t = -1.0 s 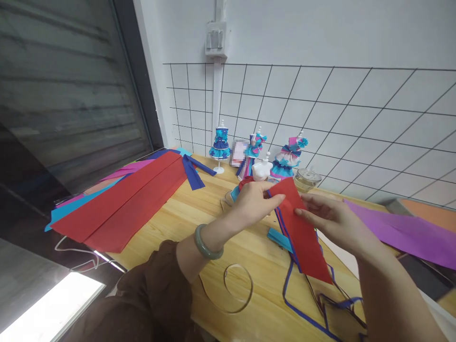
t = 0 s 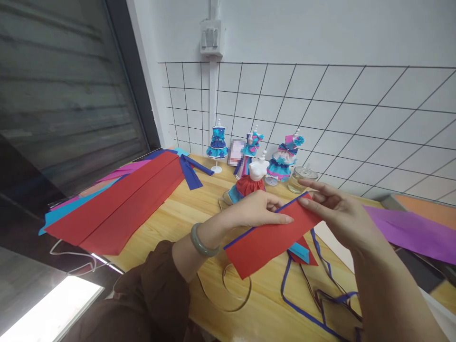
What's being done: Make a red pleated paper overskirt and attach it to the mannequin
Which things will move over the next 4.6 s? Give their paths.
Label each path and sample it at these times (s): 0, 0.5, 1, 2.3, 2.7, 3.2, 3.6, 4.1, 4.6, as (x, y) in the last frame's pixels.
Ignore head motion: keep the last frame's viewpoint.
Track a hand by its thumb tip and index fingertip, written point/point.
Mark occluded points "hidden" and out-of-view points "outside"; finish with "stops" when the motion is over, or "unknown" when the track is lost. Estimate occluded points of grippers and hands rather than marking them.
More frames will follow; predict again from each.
red paper strip with blue edge: (272, 236) (287, 207) (285, 195) (287, 181) (288, 181) (284, 175) (279, 174) (256, 143) (246, 156)
left hand: (298, 222)/(289, 223) (269, 209)/(276, 184) (259, 192)/(260, 157) (254, 175)/(257, 162) (248, 169)/(253, 161) (249, 164)/(246, 163) (243, 158)/(239, 156) (219, 141)/(217, 140) (223, 148)/(219, 151)
right hand: (301, 198)/(297, 182) (327, 189)/(336, 193) (323, 195)/(328, 188) (327, 190)/(330, 183) (328, 190)/(330, 188) (326, 190)/(327, 188) (319, 183)/(322, 179) (298, 142)/(298, 137) (273, 158)/(274, 156)

